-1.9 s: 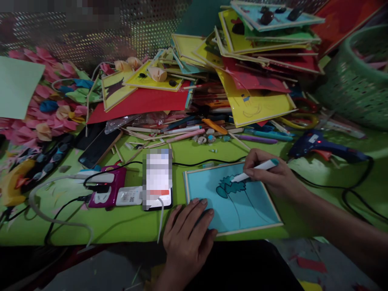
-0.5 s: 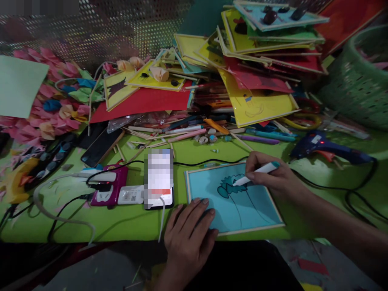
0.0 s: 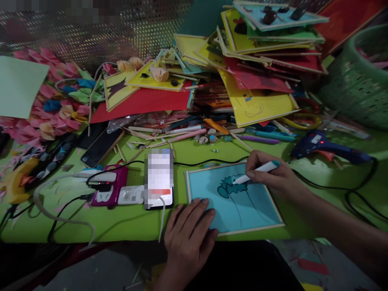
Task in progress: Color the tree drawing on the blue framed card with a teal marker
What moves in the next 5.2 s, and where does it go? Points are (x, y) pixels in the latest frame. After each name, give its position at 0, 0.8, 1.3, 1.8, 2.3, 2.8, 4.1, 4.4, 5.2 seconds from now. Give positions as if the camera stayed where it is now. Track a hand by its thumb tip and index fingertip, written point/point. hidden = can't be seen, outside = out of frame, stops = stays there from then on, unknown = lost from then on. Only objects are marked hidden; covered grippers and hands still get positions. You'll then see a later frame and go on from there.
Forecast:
right hand: (244, 171)/(250, 174) (246, 167)/(252, 170) (245, 171)/(251, 173) (246, 168)/(253, 172) (247, 166)/(252, 170) (246, 170)/(252, 173) (248, 165)/(254, 170) (249, 164)/(255, 169) (247, 167)/(253, 171)

